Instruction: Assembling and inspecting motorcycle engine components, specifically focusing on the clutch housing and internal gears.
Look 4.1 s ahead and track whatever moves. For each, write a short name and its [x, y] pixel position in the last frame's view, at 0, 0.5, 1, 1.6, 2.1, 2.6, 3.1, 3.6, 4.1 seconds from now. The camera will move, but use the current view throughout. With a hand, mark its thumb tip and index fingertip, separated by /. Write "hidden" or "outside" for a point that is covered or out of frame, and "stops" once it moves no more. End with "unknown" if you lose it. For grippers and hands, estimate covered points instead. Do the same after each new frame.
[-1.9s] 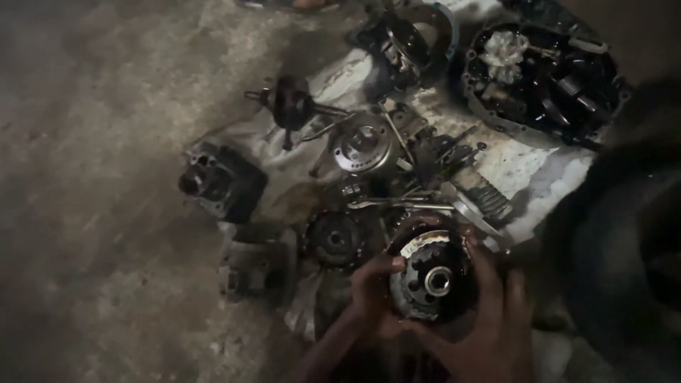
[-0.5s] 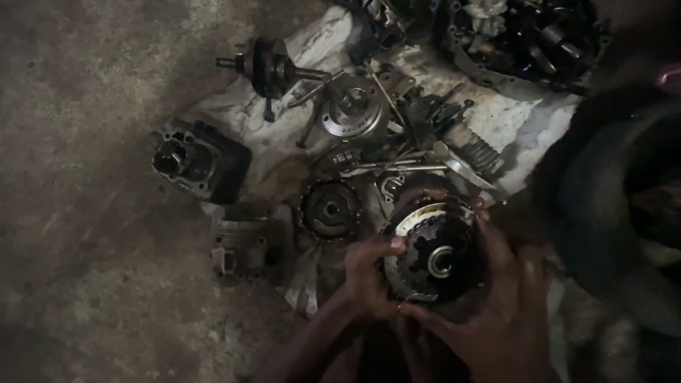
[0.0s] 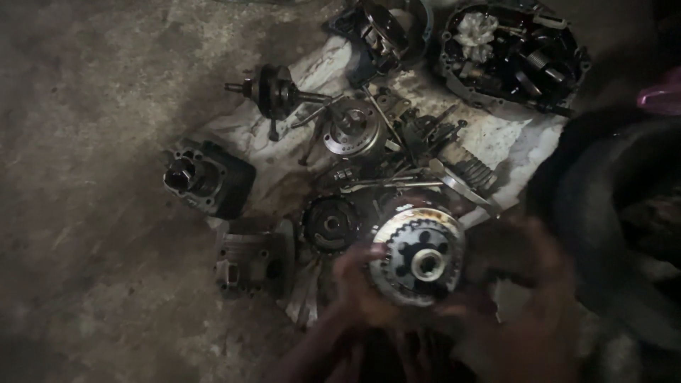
splined clutch hub with plate stack: [421, 259] [351, 274] [363, 283] [368, 287] [392, 271] [413, 272] [408, 275] [359, 273] [362, 272]
dark clutch friction plate: hidden [428, 212] [428, 212] [430, 212] [460, 267] [413, 266] [406, 268] [360, 268] [360, 265]
left hand: [391, 286]/[364, 240] [313, 263]/[340, 240] [332, 274]/[354, 254] [333, 278]/[359, 261] [351, 246]/[378, 239] [353, 250]/[385, 243] [345, 252]/[387, 231] [312, 261]/[338, 235] [314, 259]/[340, 241]
right hand: [442, 304]/[527, 227] [449, 248]/[438, 231] [428, 244]/[427, 225] [440, 228]/[447, 218] [465, 280]/[456, 253] [440, 340]/[426, 305] [433, 349]/[425, 319] [444, 228]/[445, 202] [426, 243]/[428, 229]

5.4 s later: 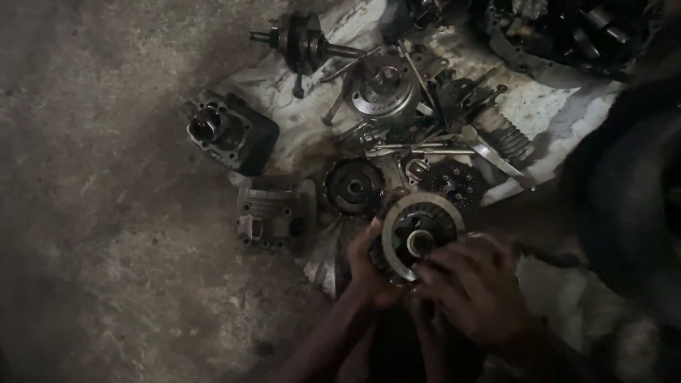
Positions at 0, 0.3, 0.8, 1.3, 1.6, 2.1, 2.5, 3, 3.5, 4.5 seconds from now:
splined clutch hub with plate stack: [420, 243] [426, 252] [428, 254] [430, 258] [431, 260] stops
steel clutch ring plate: [424, 237] [426, 247] [426, 250] [427, 254] [431, 255] stops
left hand: [372, 218]/[409, 205] [379, 225]/[421, 206] [378, 229]/[423, 220] [378, 232]/[423, 213] [381, 240]/[425, 202] [385, 247]/[425, 204] [383, 241]/[426, 213] [382, 244]/[427, 204] [382, 251]/[419, 266] [392, 252]/[431, 204]
right hand: [420, 296]/[425, 266] [418, 300]/[443, 226] [419, 302]/[462, 219] [414, 310]/[469, 223] [416, 313]/[475, 221] [420, 313]/[474, 225] [423, 316]/[476, 223] stops

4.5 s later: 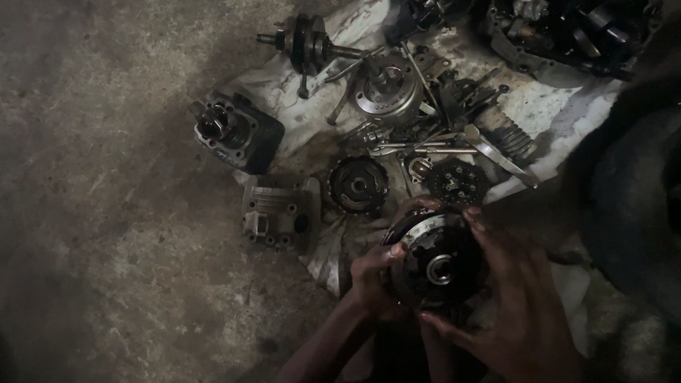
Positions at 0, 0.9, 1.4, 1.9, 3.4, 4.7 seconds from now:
splined clutch hub with plate stack: [439, 264] [443, 265] [443, 266] [447, 267] [447, 265] [424, 248]
steel clutch ring plate: [441, 259] [444, 259] [444, 259] [447, 260] [447, 259] [421, 246]
left hand: [397, 253]/[436, 204] [416, 270]/[435, 220] [405, 251]/[445, 204] [404, 243]/[437, 241] [404, 245]/[450, 201] [381, 229]/[426, 224]
right hand: [426, 320]/[480, 226] [432, 321]/[478, 227] [429, 317]/[479, 227] [434, 319]/[486, 229] [433, 316]/[490, 229] [454, 304]/[486, 200]

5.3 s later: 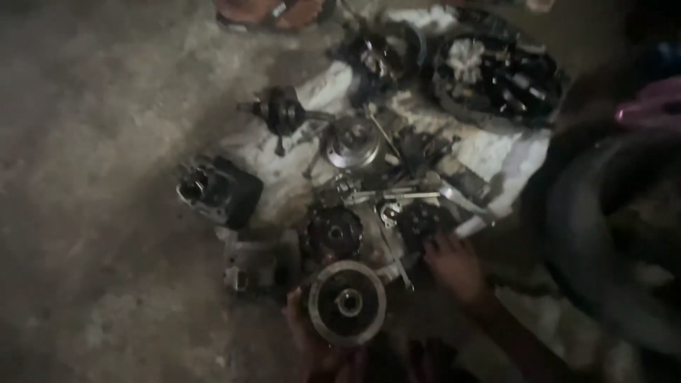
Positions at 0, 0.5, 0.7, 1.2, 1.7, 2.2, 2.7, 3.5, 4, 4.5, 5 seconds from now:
splined clutch hub with plate stack: [348, 303] [364, 298] [366, 302] [368, 305] [427, 271] [426, 284] [409, 285] [367, 289] [352, 295] [339, 298] [345, 291]
steel clutch ring plate: [347, 303] [363, 297] [366, 301] [367, 305] [423, 273] hidden hidden hidden hidden hidden hidden
dark clutch friction plate: [425, 223] [418, 228] [415, 229] [462, 221] [422, 274] [435, 280] [414, 285] [379, 283] [362, 290] [352, 298] [358, 293]
clutch pressure plate with posts: [424, 222] [424, 222] [424, 222] [424, 222] [424, 222] [424, 222] [424, 222] [437, 241] [431, 230] [492, 249] [478, 251]
left hand: [330, 322]/[316, 285] [316, 313]/[335, 298] [317, 283]/[330, 274] [320, 280]/[346, 269] [373, 245]/[408, 239] [368, 256]/[419, 256] [360, 265]/[394, 256] [315, 277]/[350, 261] [299, 285]/[323, 271] [301, 299]/[324, 286] [303, 329]/[330, 311]
right hand: [429, 258]/[428, 238] [443, 256]/[435, 240] [443, 263]/[428, 233] [471, 219]/[469, 210] [469, 330]/[469, 306] [444, 348]/[436, 324] [481, 320]/[473, 297] [450, 247]/[451, 235] [399, 248]/[409, 208] [473, 257]/[499, 181] [433, 306]/[510, 244]

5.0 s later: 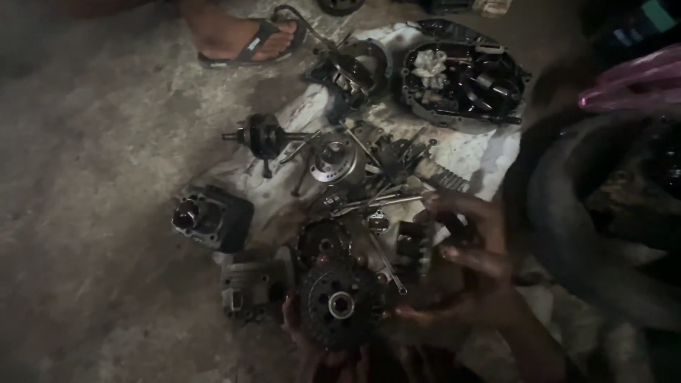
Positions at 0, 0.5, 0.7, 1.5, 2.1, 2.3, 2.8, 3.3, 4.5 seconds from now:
splined clutch hub with plate stack: [340, 305] [345, 292] [339, 266] [395, 281] [406, 314] [420, 322] [414, 329] [380, 240] [351, 230]
dark clutch friction plate: [340, 303] [343, 293] [336, 265] hidden hidden hidden hidden hidden hidden
clutch pressure plate with posts: [421, 249] [420, 265] [452, 268] [470, 291] [474, 315] [482, 320] [466, 331] [386, 226] [358, 221]
left hand: [301, 348]/[327, 326] [291, 285]/[325, 259] [299, 265]/[332, 218] [410, 329]/[416, 210] [427, 382]/[423, 243] outside/[437, 281] outside/[438, 270] [321, 209]/[377, 186] [336, 192]/[358, 188]
right hand: [397, 306]/[444, 239] [407, 311]/[420, 218] [467, 335]/[460, 178] [482, 367]/[516, 232] [425, 368]/[540, 252] outside/[529, 260] [438, 381]/[527, 265] [370, 246]/[392, 156] [337, 201]/[334, 162]

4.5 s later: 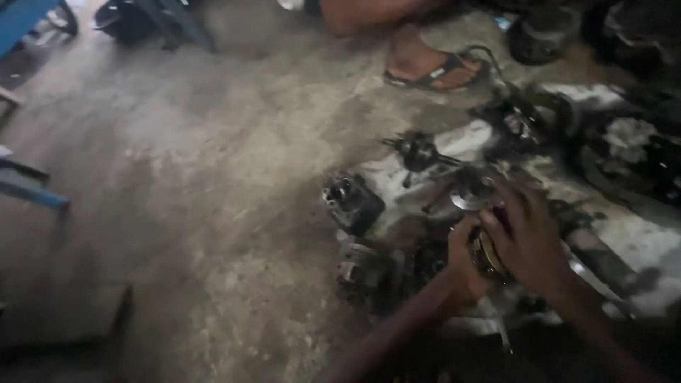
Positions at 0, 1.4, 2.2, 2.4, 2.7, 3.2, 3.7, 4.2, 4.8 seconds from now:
splined clutch hub with plate stack: [485, 253] [519, 270] [512, 313] [534, 335] [532, 335] [564, 361] [560, 357] [480, 320] [487, 290]
clutch pressure plate with posts: [496, 247] [518, 279] [517, 306] [541, 323] [533, 321] [564, 341] [553, 343] [493, 322] [503, 299]
slotted clutch basket: [431, 259] [431, 259] [431, 259] [431, 259] [431, 259] [435, 273] [448, 298] [446, 301] [468, 286]
left hand: [480, 212]/[503, 217] [489, 259]/[488, 256] [501, 326]/[497, 300] [503, 348]/[511, 317] [506, 357]/[521, 322] [429, 257]/[423, 244] [443, 275]/[436, 263] [423, 273]/[438, 280] [428, 257]/[463, 256]
right hand: [485, 219]/[495, 182] [546, 285]/[543, 266] [530, 366]/[537, 340] [564, 347]/[534, 336] [530, 346]/[518, 326] [608, 375]/[587, 339] outside/[565, 355] [468, 344]/[497, 293] [479, 341]/[479, 248]

